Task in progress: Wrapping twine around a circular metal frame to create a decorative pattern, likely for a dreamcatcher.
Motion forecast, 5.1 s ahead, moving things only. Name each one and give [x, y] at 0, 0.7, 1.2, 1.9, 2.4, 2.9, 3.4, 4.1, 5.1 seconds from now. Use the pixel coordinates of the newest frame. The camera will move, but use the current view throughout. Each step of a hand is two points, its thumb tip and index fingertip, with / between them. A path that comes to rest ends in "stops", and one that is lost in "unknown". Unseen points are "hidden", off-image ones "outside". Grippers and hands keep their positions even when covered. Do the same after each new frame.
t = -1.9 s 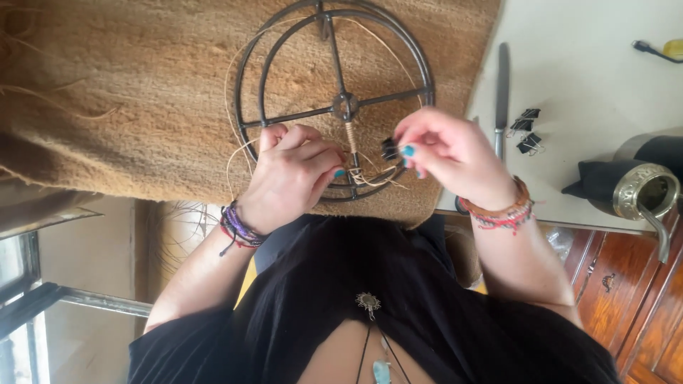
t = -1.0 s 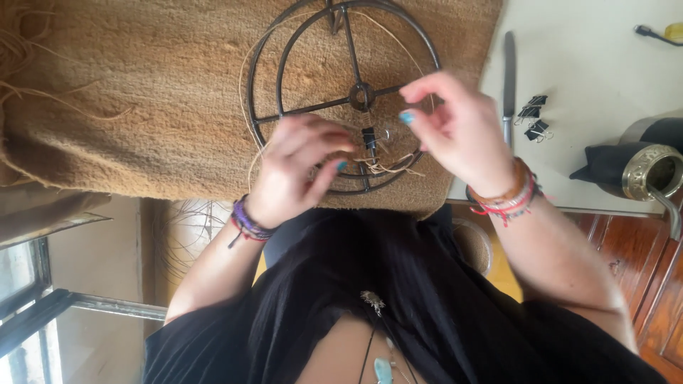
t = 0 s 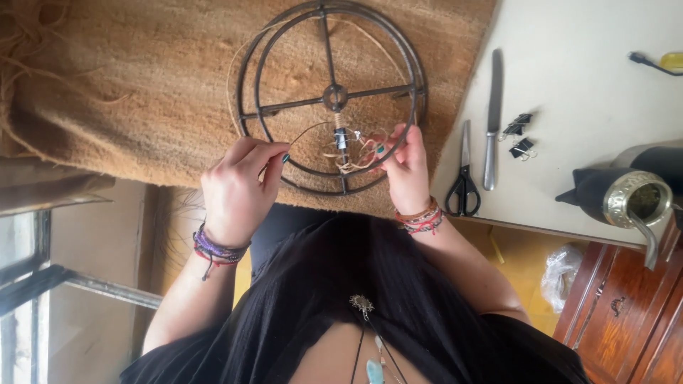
long tan twine strand: [344, 162] [346, 168] [343, 164] [345, 165] [351, 155] [353, 177] [376, 230] [362, 224] [310, 291]
left hand: [278, 151]/[286, 151] [299, 135]/[301, 134] [299, 132]/[296, 131] [294, 136]/[299, 138] [303, 146]/[311, 138] [386, 239]/[387, 206] [372, 301]/[391, 234] [257, 214]/[255, 224] [284, 207]/[281, 204]
right hand: [381, 144]/[391, 134] [395, 177]/[386, 129] [385, 143]/[376, 148] [393, 137]/[376, 146] [391, 119]/[394, 119] [378, 220]/[384, 217] [371, 261]/[401, 251] [466, 258]/[477, 255] [342, 251]/[321, 246]

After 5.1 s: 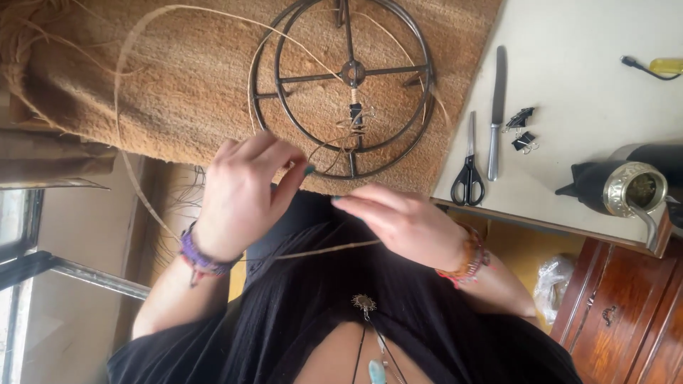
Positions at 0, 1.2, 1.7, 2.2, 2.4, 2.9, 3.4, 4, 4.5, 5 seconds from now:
long tan twine strand: [326, 250] [372, 154] [366, 163] [356, 177] [368, 217] [331, 225] [338, 141] [347, 146] [350, 165] [385, 133]
left hand: [303, 166]/[299, 163] [246, 147]/[258, 139] [263, 142]/[260, 139] [269, 166]/[275, 159] [347, 226]/[373, 208] [300, 157]/[300, 150] [288, 124]/[279, 129] [313, 133]/[314, 136] [312, 156]/[329, 152] [381, 210]/[395, 159]
right hand: [360, 210]/[339, 203] [505, 178]/[505, 188] [456, 179]/[469, 183] [435, 198]/[452, 194] [383, 219]/[392, 212] [367, 212]/[359, 197] [370, 149]/[372, 144] [374, 149]/[376, 150] [375, 166]/[387, 173] [379, 184]/[395, 188]

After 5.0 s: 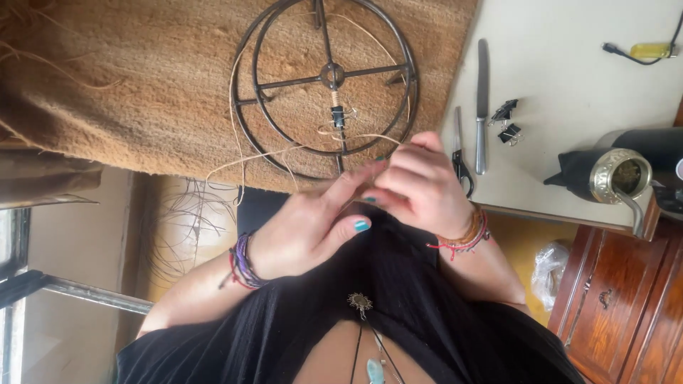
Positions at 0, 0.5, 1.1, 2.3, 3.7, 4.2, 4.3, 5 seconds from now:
long tan twine strand: [368, 137] [380, 137] [383, 125] [357, 137] [158, 88] [375, 143] [372, 144] [368, 128]
left hand: [366, 216]/[379, 163] [356, 227]/[373, 175] [368, 225]/[370, 229] [246, 163]/[272, 153] [352, 138]/[351, 143] [312, 145]/[313, 144] [311, 141]/[328, 137] [363, 208]/[378, 160]
right hand: [365, 188]/[382, 190] [354, 200]/[389, 198] [357, 203]/[388, 201] [450, 173]/[465, 166] [400, 166]/[392, 163] [461, 120]/[453, 144] [432, 139]/[425, 156] [350, 193]/[376, 192]

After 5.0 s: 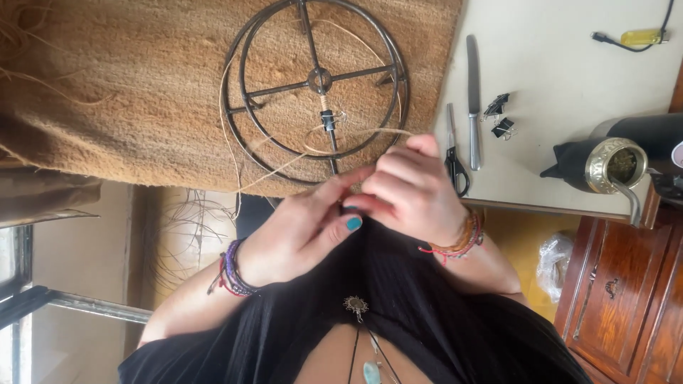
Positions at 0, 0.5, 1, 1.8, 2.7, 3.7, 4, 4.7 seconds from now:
long tan twine strand: [357, 132] [358, 131] [356, 126] [347, 176] [346, 179] [336, 153] [361, 139] [354, 145]
left hand: [355, 213]/[369, 164] [357, 233]/[369, 173] [357, 224]/[364, 168] [264, 162]/[282, 149] [284, 182]/[289, 179] [327, 152]/[329, 151] [291, 146]/[293, 145] [355, 222]/[374, 176]
right hand: [343, 197]/[370, 195] [345, 196]/[379, 197] [349, 200]/[367, 195] [403, 187]/[427, 179] [394, 190]/[392, 185] [339, 165]/[338, 153] [441, 114]/[436, 120] [354, 195]/[381, 198]

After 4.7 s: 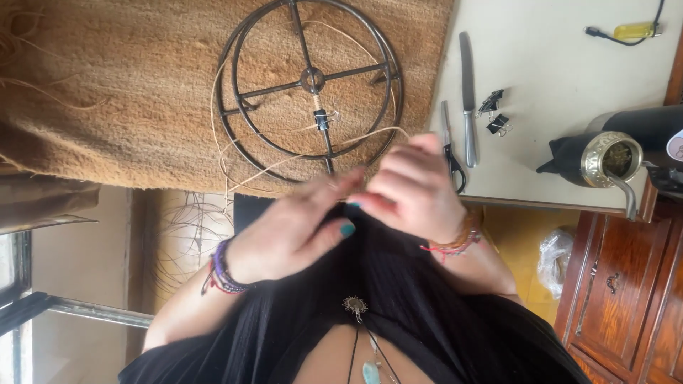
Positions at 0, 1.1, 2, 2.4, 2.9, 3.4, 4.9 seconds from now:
black binder clip: [321, 119] [321, 119] [321, 119] [321, 119] [321, 119] [321, 119] [420, 77]
long tan twine strand: [347, 143] [338, 149] [338, 160] [323, 151] [332, 148] [323, 211] [313, 159]
left hand: [349, 220]/[367, 173] [330, 229]/[314, 166] [221, 140]/[233, 127] [226, 150]/[221, 155] [235, 164]/[236, 164] [250, 194]/[240, 204] [313, 121]/[309, 124]
right hand: [348, 193]/[375, 196] [325, 199]/[361, 196] [388, 163]/[412, 172] [405, 156]/[429, 165] [427, 138]/[452, 158] [388, 182]/[386, 178] [432, 74]/[430, 83]

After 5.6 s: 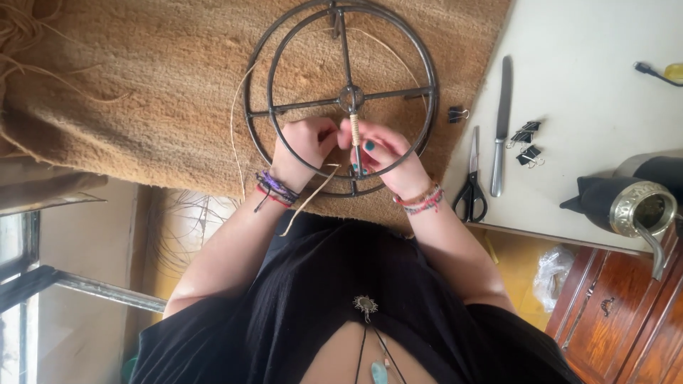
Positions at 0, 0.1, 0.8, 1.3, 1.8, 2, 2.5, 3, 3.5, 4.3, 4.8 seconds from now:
long tan twine strand: [333, 169] [333, 172] [277, 163] [315, 168] [389, 136] [382, 160] [357, 154] [348, 162] [350, 154] [317, 196] [363, 264]
left hand: [340, 133]/[336, 138] [343, 137]/[338, 142] [161, 157]/[171, 183] [279, 176]/[285, 166] [391, 132]/[401, 128] [385, 141]/[383, 147] [322, 145]/[320, 168] [328, 163]/[311, 183] [318, 124]/[301, 160] [157, 203]/[149, 247] [368, 164]/[365, 152]
right hand: [365, 143]/[352, 124] [355, 141]/[347, 150] [361, 143]/[369, 153] [359, 137]/[366, 150] [404, 133]/[403, 142] [410, 127]/[414, 142] [424, 159]/[418, 172] [355, 156]/[334, 132] [335, 159]/[326, 156] [356, 157]/[357, 166] [361, 157]/[362, 164]

